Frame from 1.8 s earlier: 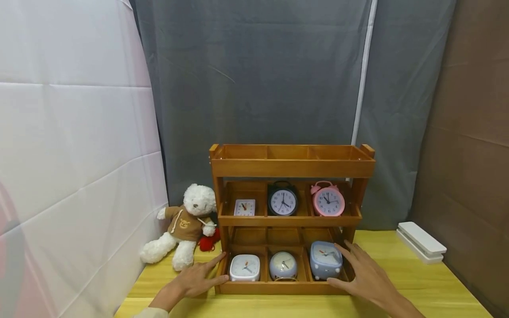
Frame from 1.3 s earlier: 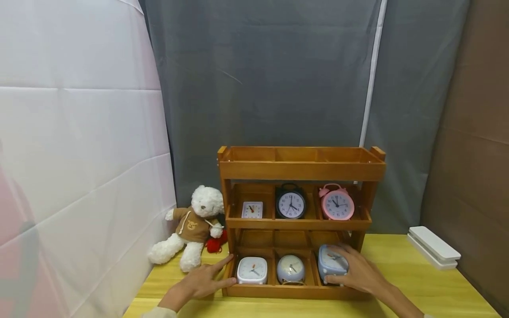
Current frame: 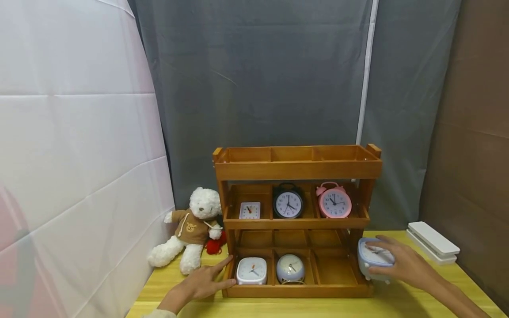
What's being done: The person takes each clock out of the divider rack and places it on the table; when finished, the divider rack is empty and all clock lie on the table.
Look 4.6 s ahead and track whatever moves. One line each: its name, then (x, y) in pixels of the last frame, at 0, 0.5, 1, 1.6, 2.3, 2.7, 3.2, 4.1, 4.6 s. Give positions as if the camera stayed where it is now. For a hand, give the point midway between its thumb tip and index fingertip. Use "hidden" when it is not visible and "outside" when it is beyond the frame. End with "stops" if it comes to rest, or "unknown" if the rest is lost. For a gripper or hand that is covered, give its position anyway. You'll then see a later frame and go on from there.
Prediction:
light blue square alarm clock: (375, 259) (380, 249) (375, 244) (370, 239) stops
right hand: (353, 255) (362, 246) unknown

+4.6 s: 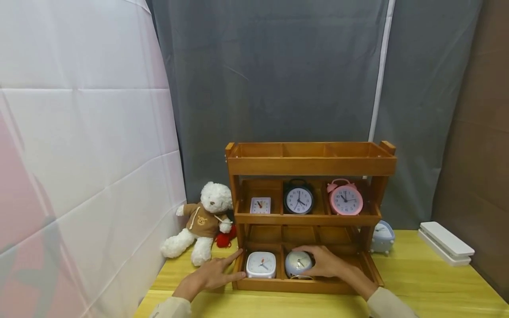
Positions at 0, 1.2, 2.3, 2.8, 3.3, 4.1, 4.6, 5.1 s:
round silver-blue alarm clock: (299, 264) (343, 258) (415, 269) (409, 254) (403, 243) stops
right hand: (284, 261) (324, 256) (397, 263) (395, 250) (391, 236) (383, 235) (373, 247) (353, 259)

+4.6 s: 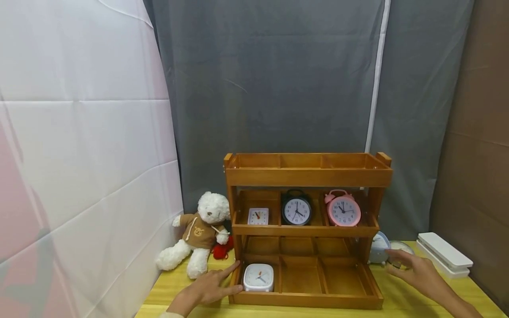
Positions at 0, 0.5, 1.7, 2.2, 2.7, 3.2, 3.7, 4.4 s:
white rounded square alarm clock: (258, 277) (258, 277) (258, 277) (258, 277) (258, 276) (258, 275) (258, 274) (272, 267)
right hand: (372, 259) (351, 271) (279, 267) (259, 270) (247, 275) (241, 279) (242, 278) (257, 270)

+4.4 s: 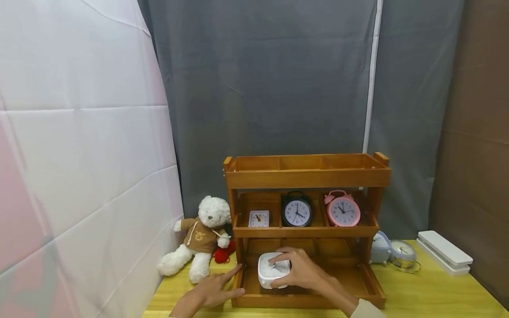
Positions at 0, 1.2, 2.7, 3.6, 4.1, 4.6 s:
white rounded square alarm clock: (274, 269) (346, 265) (391, 278) stops
right hand: (259, 272) (328, 266) (375, 279) (374, 269) (372, 247) (354, 214)

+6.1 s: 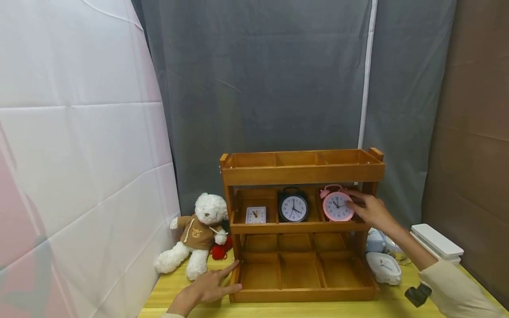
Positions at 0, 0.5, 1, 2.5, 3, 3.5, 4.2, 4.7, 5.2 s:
pink twin-bell alarm clock: (339, 206) (346, 204) (370, 214) (425, 278) (421, 279) stops
right hand: (332, 197) (343, 194) (366, 203) (420, 267) unknown

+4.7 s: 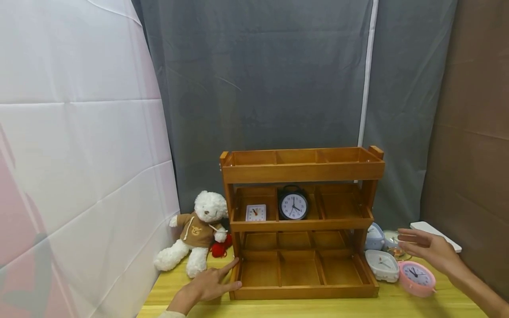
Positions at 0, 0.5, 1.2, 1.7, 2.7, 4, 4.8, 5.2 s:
black twin-bell alarm clock: (294, 206) (294, 206) (294, 206) (294, 206) (293, 206) (303, 203) (347, 226) (375, 243)
right hand: (385, 238) (367, 222) (331, 203) (308, 195) (284, 196) (297, 193) (342, 214) (370, 230)

